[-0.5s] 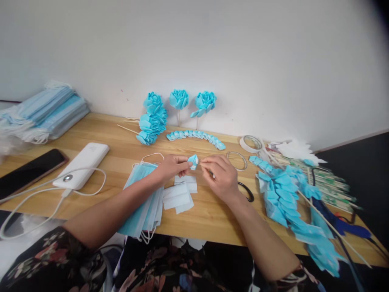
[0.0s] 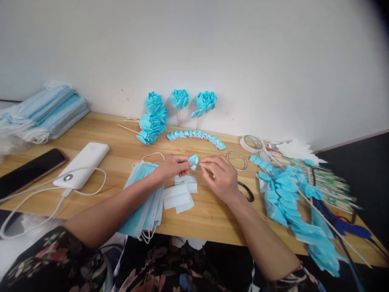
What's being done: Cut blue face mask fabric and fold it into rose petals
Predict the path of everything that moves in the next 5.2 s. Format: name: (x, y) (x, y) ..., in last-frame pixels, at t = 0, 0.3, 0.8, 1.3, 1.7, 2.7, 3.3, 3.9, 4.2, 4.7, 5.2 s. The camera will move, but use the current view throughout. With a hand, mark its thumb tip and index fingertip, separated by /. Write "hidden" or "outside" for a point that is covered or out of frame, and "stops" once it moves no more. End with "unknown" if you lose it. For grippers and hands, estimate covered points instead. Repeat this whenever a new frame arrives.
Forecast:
small folded blue fabric petal: (193, 161) (193, 161) (192, 161) (192, 161) (190, 161) (188, 156) (187, 156) (192, 160) stops
left hand: (196, 164)/(188, 172) (196, 164)/(189, 171) (199, 163)/(189, 170) (196, 162)/(188, 169) (195, 161)/(187, 168) (191, 157)/(184, 163) (190, 156)/(184, 163) (196, 162)/(188, 169) stops
right hand: (205, 166)/(199, 168) (204, 166)/(198, 168) (202, 168)/(196, 169) (201, 169)/(195, 169) (201, 169)/(194, 169) (228, 176)/(227, 177) (224, 183)/(219, 182) (200, 167)/(195, 165) (202, 163)/(197, 165) (200, 163)/(198, 166) (207, 161)/(203, 163)

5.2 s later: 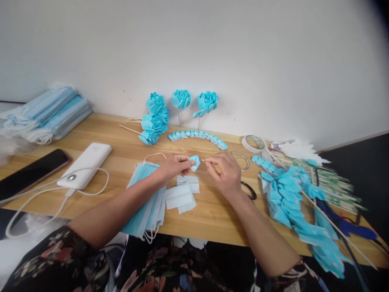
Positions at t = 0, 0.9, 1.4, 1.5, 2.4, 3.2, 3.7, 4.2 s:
right hand: (209, 161)/(206, 163) (204, 167)/(197, 166) (204, 166)/(198, 165) (204, 167)/(197, 164) (199, 166)/(200, 152) (208, 157)/(203, 153) (209, 157)/(204, 152) (200, 164)/(199, 152)

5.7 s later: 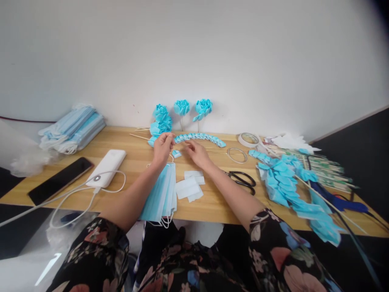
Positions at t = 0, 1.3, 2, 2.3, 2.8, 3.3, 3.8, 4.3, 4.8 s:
white and blue mask fabric piece: (194, 176) (196, 154) (194, 151) (190, 147) (194, 149) (196, 147) (197, 146) (196, 146) (197, 151)
left hand: (173, 133)/(175, 137) (185, 138)/(190, 139) (196, 151)/(195, 151) (190, 145)/(190, 145) (195, 149)/(196, 148) (194, 149)/(197, 148) (196, 148)/(200, 145) (196, 150)/(197, 146) (197, 155)/(196, 142)
right hand: (187, 148)/(183, 142) (203, 152)/(200, 149) (210, 148)/(206, 141) (208, 152)/(201, 147) (202, 155)/(198, 154) (203, 152)/(202, 154) (204, 151)/(204, 154) (205, 150)/(205, 151) (200, 157)/(199, 141)

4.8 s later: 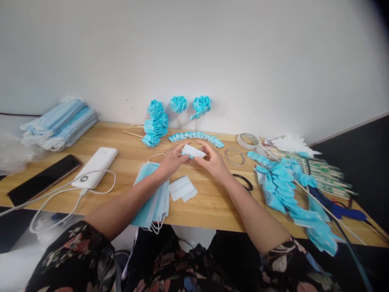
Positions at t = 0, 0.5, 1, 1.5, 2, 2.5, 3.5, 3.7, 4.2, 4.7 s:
left hand: (193, 156)/(192, 142) (195, 155)/(194, 160) (196, 157)/(191, 164) (195, 156)/(191, 163) (195, 156)/(191, 163) (194, 155)/(189, 163) (189, 149)/(190, 153) (187, 146)/(188, 151) (189, 149)/(191, 154) (192, 150)/(190, 156)
right hand: (195, 158)/(196, 141) (196, 155)/(196, 142) (199, 152)/(201, 145) (199, 154)/(194, 155) (199, 154)/(195, 152) (193, 159)/(194, 144) (195, 158)/(195, 141) (202, 153)/(202, 137) (199, 156)/(188, 155) (195, 157)/(188, 158)

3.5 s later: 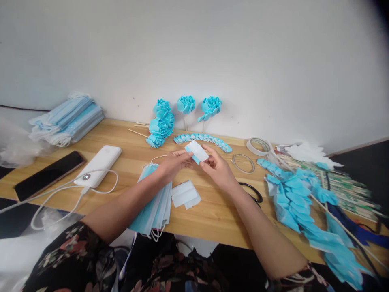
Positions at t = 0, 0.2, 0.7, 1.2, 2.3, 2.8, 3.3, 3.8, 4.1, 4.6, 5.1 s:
white and blue mask fabric piece: (197, 152) (195, 151) (195, 153) (196, 153) (196, 153) (194, 154) (195, 154) (201, 157) (202, 157) (201, 164) (198, 166)
left hand: (195, 154)/(195, 158) (192, 150)/(193, 155) (195, 154)/(196, 158) (198, 155)/(194, 160) (199, 158)/(196, 162) (201, 161)/(198, 165) (199, 160)/(195, 167) (200, 161)/(195, 162) (201, 158)/(195, 166) (202, 163)/(196, 169) (200, 159)/(194, 168)
right hand: (201, 162)/(201, 145) (209, 158)/(209, 140) (205, 161)/(193, 159) (200, 162)/(193, 163) (202, 159)/(204, 160) (202, 159)/(203, 161) (208, 154)/(205, 148) (200, 163)/(199, 149) (199, 163)/(198, 152) (203, 159)/(204, 159) (205, 162)/(202, 161)

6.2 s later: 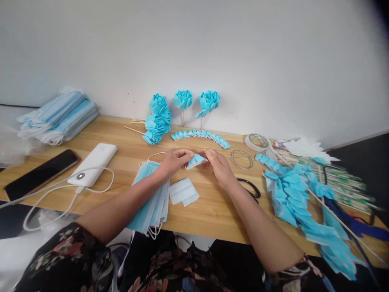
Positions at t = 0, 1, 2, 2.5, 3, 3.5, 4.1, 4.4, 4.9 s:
right hand: (206, 151)/(197, 155) (201, 155)/(205, 163) (198, 157)/(200, 160) (198, 158)/(200, 161) (201, 154)/(203, 160) (200, 155)/(203, 160) (201, 155)/(203, 160) (201, 155)/(203, 159) (203, 154)/(202, 153)

